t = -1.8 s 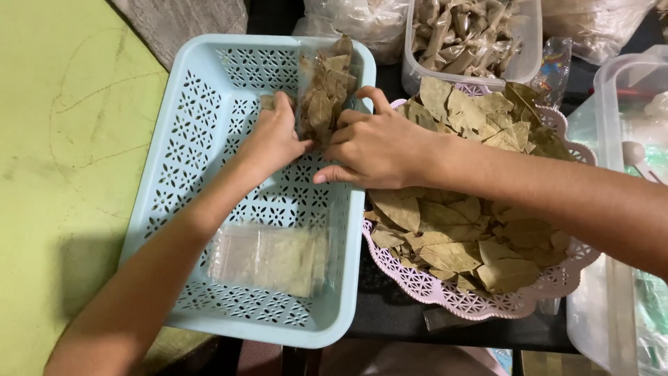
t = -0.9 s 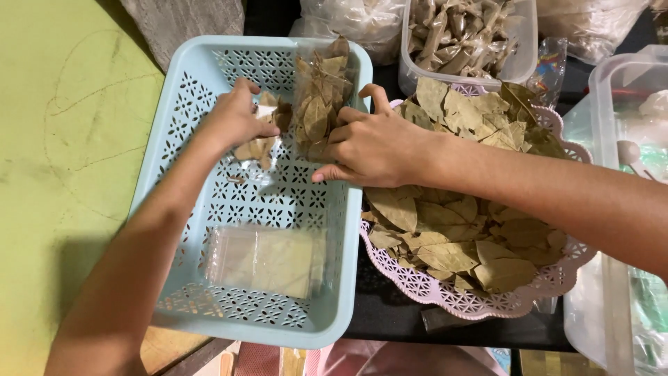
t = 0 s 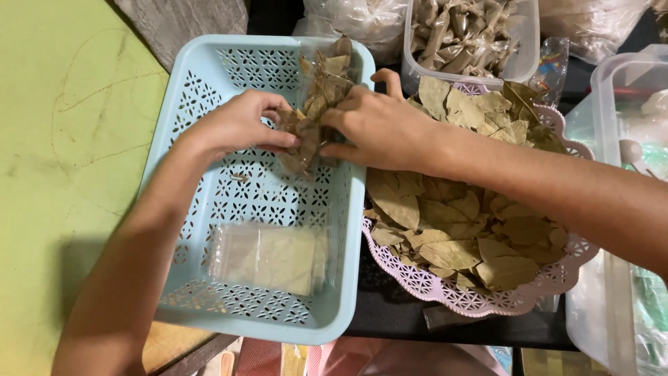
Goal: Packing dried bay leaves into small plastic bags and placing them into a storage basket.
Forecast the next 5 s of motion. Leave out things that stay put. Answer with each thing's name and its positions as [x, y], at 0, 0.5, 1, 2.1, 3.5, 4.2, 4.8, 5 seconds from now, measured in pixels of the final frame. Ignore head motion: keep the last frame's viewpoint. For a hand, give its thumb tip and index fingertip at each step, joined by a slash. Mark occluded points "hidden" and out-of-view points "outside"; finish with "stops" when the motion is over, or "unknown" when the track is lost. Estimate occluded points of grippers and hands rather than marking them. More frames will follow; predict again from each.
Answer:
small plastic bag filled with bay leaves: [299, 142] [315, 140] [317, 147] [319, 133] [319, 138] [309, 143] [314, 152] [316, 152]
left hand: [298, 144]/[297, 126] [301, 155]/[301, 126] [311, 182]/[298, 142] [314, 164]/[293, 117] [316, 166]/[293, 113] [299, 160]/[289, 102] [306, 135]/[304, 134] [300, 135]/[298, 134]
right hand: [325, 154]/[334, 132] [334, 129]/[340, 119] [335, 126]/[337, 128] [350, 112]/[348, 101] [338, 118]/[330, 105] [315, 164]/[321, 163] [320, 216]/[321, 214] [313, 220]/[313, 209]

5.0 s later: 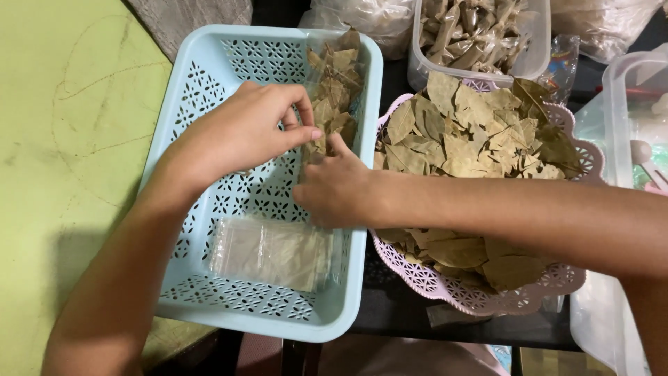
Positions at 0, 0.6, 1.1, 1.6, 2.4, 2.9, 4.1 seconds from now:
small clear plastic bag: hidden hidden [335, 248] [336, 212] [480, 211] [486, 228] [480, 229]
left hand: [308, 128]/[306, 127] [308, 131]/[305, 134] [315, 138]/[311, 138] [352, 103]/[354, 126] [490, 250]/[482, 200] [488, 238]/[490, 235] [476, 226]/[476, 221]
right hand: [318, 216]/[317, 204] [321, 231]/[324, 222] [354, 243]/[356, 242] [341, 194]/[332, 195] [511, 185]/[504, 187] [496, 221]/[488, 203] [500, 208]/[492, 193]

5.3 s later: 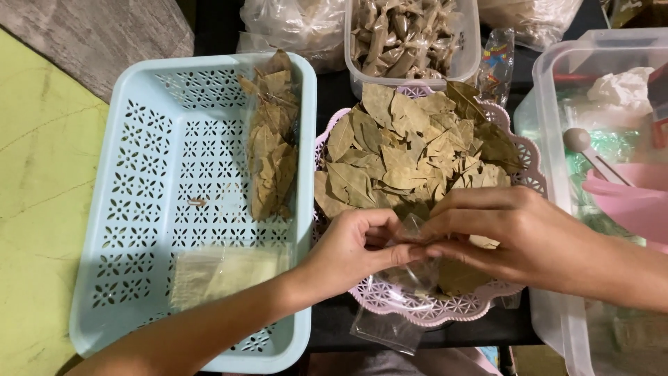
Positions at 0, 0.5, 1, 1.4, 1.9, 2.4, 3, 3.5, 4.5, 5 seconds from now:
small clear plastic bag: [413, 256] [422, 255] [415, 256] [421, 258] [421, 255] [416, 243] [417, 247] [419, 239] [411, 236] [414, 237]
dark dried bay leaf: [464, 101] [464, 101] [461, 98] [445, 147] [468, 191] [436, 217] [431, 225] [414, 247] stops
left hand: [412, 258]/[410, 250] [421, 262]/[412, 253] [422, 263]/[410, 256] [422, 264]/[412, 254] [418, 258]/[407, 248] [414, 245]/[417, 236] [413, 252]/[420, 236] [410, 240]/[417, 226] [408, 233]/[412, 223] [406, 230]/[411, 220]
right hand: [433, 256]/[418, 238] [491, 158]/[479, 152] [461, 98]/[487, 80] [472, 147]/[459, 151] [495, 195]/[496, 139] [453, 220]/[446, 194] [461, 219]/[454, 195] [467, 190]/[441, 173] [445, 223]/[415, 180] [448, 221]/[416, 181]

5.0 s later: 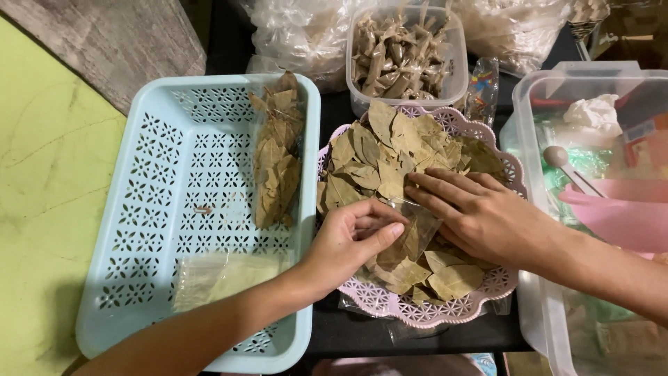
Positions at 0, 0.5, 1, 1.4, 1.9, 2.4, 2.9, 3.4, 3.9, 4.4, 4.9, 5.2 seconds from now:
broad dried bay leaf: hidden hidden hidden hidden hidden [417, 141] [440, 185] [446, 183] [460, 172] [452, 182] [457, 178] [455, 185]
right hand: [438, 226]/[408, 188] [438, 227]/[408, 187] [436, 233]/[410, 192] [435, 202]/[410, 177] [413, 147]/[433, 121] [415, 137]/[413, 130] [460, 190]/[455, 183] [474, 188]/[469, 171] [492, 178]/[500, 135] [475, 191]/[487, 152] [490, 174]/[493, 145] [488, 189]/[494, 155]

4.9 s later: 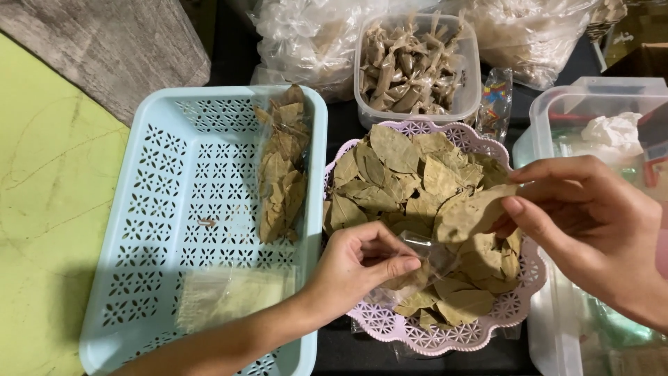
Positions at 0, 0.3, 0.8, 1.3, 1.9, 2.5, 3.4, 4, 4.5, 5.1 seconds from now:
small clear plastic bag: [412, 267] [416, 269] [418, 271] [413, 280] [409, 255] stops
broad dried bay leaf: [473, 213] [470, 221] [435, 259] [415, 280] [402, 266] [401, 269] stops
oval dried bay leaf: hidden hidden hidden hidden hidden hidden [445, 220] [446, 220] [452, 197] [436, 217]
left hand: [411, 267]/[406, 259] [413, 269]/[408, 259] [414, 270]/[416, 258] [413, 271]/[421, 254] [402, 247]/[407, 234] stops
right hand: [509, 212]/[513, 181] [507, 228]/[514, 192] [464, 255]/[454, 241] [439, 279]/[420, 259] [447, 221]/[430, 182] [438, 238]/[416, 209] [468, 214]/[456, 198] [460, 232]/[438, 196] [482, 200]/[472, 165] [458, 238]/[456, 213]

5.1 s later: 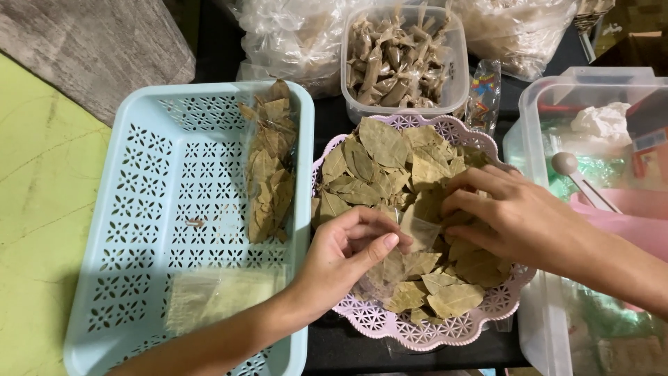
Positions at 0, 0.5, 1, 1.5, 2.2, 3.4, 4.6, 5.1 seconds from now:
small clear plastic bag: [398, 251] [401, 251] [402, 256] [405, 263] [404, 264] [399, 262] stops
slender dried bay leaf: hidden [454, 194] [450, 204] [425, 233] [431, 232] [405, 260] stops
large dried bay leaf: hidden hidden hidden hidden hidden hidden [434, 184] [465, 164]
left hand: [394, 244]/[399, 228] [397, 248]/[398, 230] [398, 254]/[395, 230] [401, 262]/[400, 238] [403, 260]/[403, 236] [399, 253]/[405, 235] stops
right hand: [450, 233]/[447, 207] [484, 194]/[469, 190] [483, 215]/[478, 187] [466, 231]/[451, 212] [467, 230]/[458, 216] [439, 258]/[423, 237] [444, 223]/[437, 202] [476, 199]/[503, 110]

